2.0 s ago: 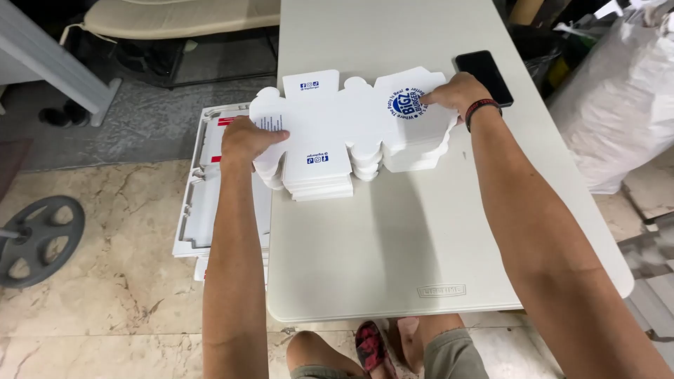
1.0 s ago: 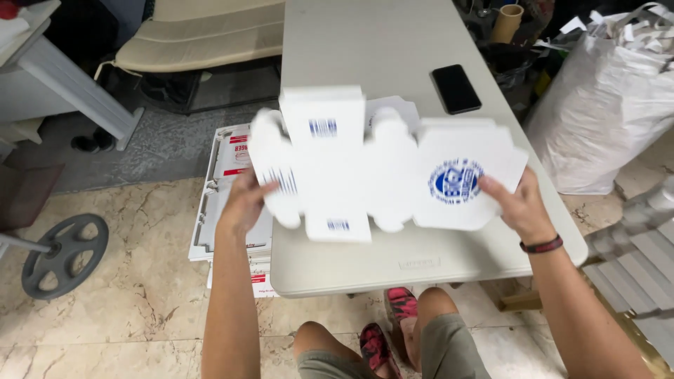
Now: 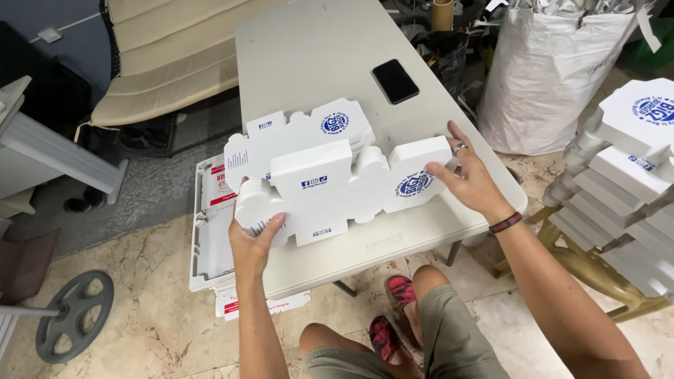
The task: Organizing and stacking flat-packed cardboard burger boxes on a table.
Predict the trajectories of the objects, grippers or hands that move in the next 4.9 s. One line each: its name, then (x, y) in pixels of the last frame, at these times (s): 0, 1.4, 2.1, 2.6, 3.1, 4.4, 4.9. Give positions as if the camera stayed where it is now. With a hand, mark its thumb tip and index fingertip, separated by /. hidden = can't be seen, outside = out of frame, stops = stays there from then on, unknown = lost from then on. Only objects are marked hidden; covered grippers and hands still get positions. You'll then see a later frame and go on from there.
bundle of flat white burger boxes with blue logo: (345, 189) outside outside outside outside outside outside
left hand: (290, 210)/(266, 195) outside (365, 351)/(359, 322) (344, 371)/(360, 335) (355, 366)/outside outside outside
right hand: (428, 164)/(437, 140) (363, 363)/(396, 350) outside/(384, 370) outside/(388, 370) outside outside outside

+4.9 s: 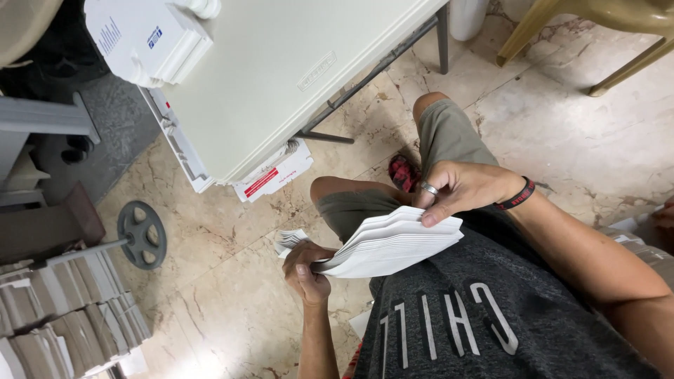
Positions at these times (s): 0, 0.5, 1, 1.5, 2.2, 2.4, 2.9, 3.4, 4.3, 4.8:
bundle of flat white burger boxes with blue logo: (377, 246) (382, 218) (377, 217) (377, 217) (376, 213) (376, 215) (376, 215) (364, 222) stops
left hand: (297, 266)/(336, 257) (297, 217)/(331, 221) (296, 222)/(330, 230) (294, 210)/(327, 220) (294, 207)/(328, 216) (294, 216)/(330, 223) (294, 220)/(329, 226) (291, 222)/(327, 226) (297, 222)/(327, 225) (297, 224)/(327, 226)
right hand: (422, 227)/(414, 227) (425, 214)/(401, 188) (420, 217)/(397, 195) (416, 215)/(394, 194) (405, 216)/(386, 191) (411, 216)/(388, 195) (405, 211)/(384, 191) (402, 232)/(377, 196) (402, 229)/(377, 191) (394, 212)/(377, 185)

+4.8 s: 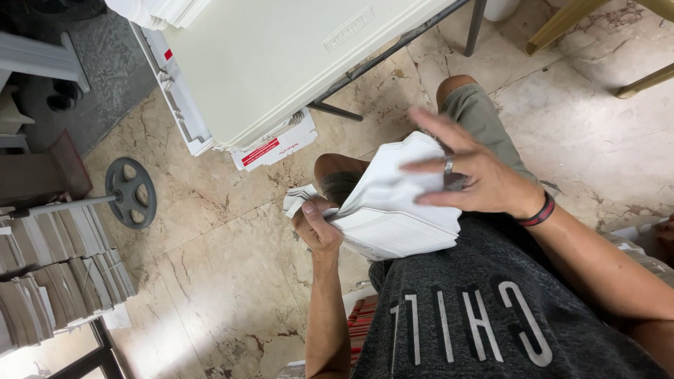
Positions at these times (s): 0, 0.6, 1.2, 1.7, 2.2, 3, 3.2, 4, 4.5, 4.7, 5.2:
bundle of flat white burger boxes with blue logo: (381, 205) (378, 198) (388, 192) (381, 196) (378, 198) stops
left hand: (309, 204)/(338, 209) (311, 182)/(341, 191) (306, 180)/(339, 192) (309, 176)/(340, 190) (308, 177)/(341, 190) (312, 180)/(344, 192) (311, 182)/(343, 192) (318, 184)/(345, 189) (317, 186)/(344, 194) stops
right hand: (418, 203)/(403, 172) (416, 210)/(396, 165) (411, 202)/(397, 162) (411, 172)/(392, 162) (409, 217)/(395, 171) (411, 190)/(391, 186) (404, 228)/(390, 186) (410, 188)/(382, 179) (405, 226)/(386, 192) (407, 226)/(386, 192) (401, 188)/(378, 186)

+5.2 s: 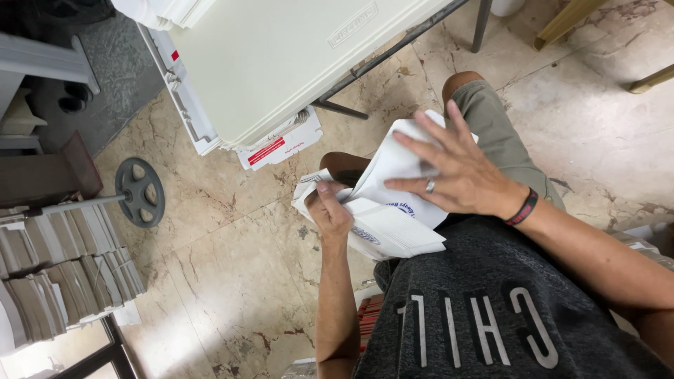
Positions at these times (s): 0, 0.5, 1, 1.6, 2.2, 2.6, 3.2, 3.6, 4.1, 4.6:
left hand: (322, 185)/(350, 189) (321, 185)/(348, 193) (320, 187)/(347, 194) (323, 185)/(348, 195) (323, 185)/(350, 197) (323, 186)/(349, 195) (323, 190)/(348, 198) (323, 186)/(347, 194) (323, 184)/(349, 195) (323, 185)/(346, 203)
right hand: (406, 184)/(383, 181) (407, 229)/(390, 194) (404, 202)/(385, 168) (403, 228)/(385, 196) (398, 199)/(382, 166) (398, 243)/(381, 202) (399, 229)/(379, 205) (387, 214)/(367, 196) (394, 232)/(375, 200) (391, 211)/(373, 179)

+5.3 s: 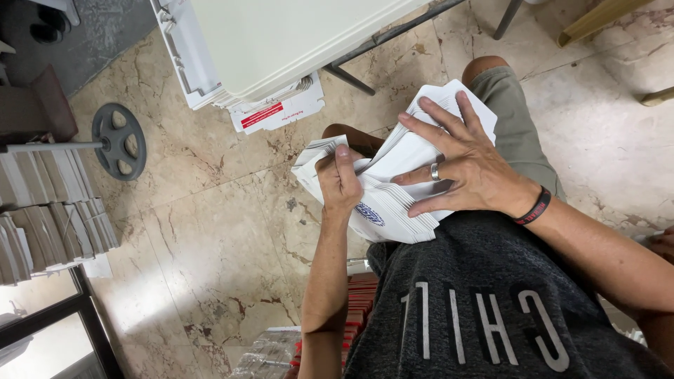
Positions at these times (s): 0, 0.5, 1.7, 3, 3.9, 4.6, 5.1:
bundle of flat white burger boxes with blue logo: (385, 175) (386, 175) (391, 172) (388, 177) (389, 179) (392, 182) (437, 175)
left hand: (343, 149)/(360, 174) (340, 146)/(361, 166) (350, 161)/(374, 166) (355, 161)/(377, 168) (359, 165)/(378, 171) (365, 164)/(383, 169) (411, 97)/(419, 110)
right hand: (407, 216)/(394, 182) (404, 192)/(401, 177) (415, 200)/(403, 178) (414, 195)/(401, 181) (408, 212)/(395, 188) (412, 203)/(400, 186) (437, 179)/(432, 156)

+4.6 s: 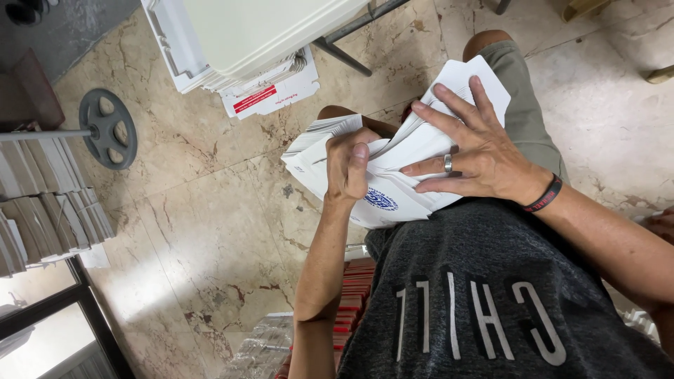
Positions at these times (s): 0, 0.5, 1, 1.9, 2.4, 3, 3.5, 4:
bundle of flat white burger boxes with blue logo: (392, 164) (439, 158) (399, 144) (400, 132) (454, 104) (429, 142) (439, 160) outside
a few flat white burger box blanks: hidden (371, 178) (366, 148) outside outside stops
left hand: (364, 146)/(382, 151) (412, 73)/(420, 88) (455, 144)/(464, 95) outside outside (352, 131)/(339, 115) (343, 170)/(329, 140) (202, 43)/outside
right hand: (413, 187)/(400, 169) (439, 161)/(434, 137) (485, 122)/(467, 119) (456, 132)/(454, 99) (465, 127)/(461, 99) (553, 86)/(555, 91) (552, 142)/(563, 94) outside

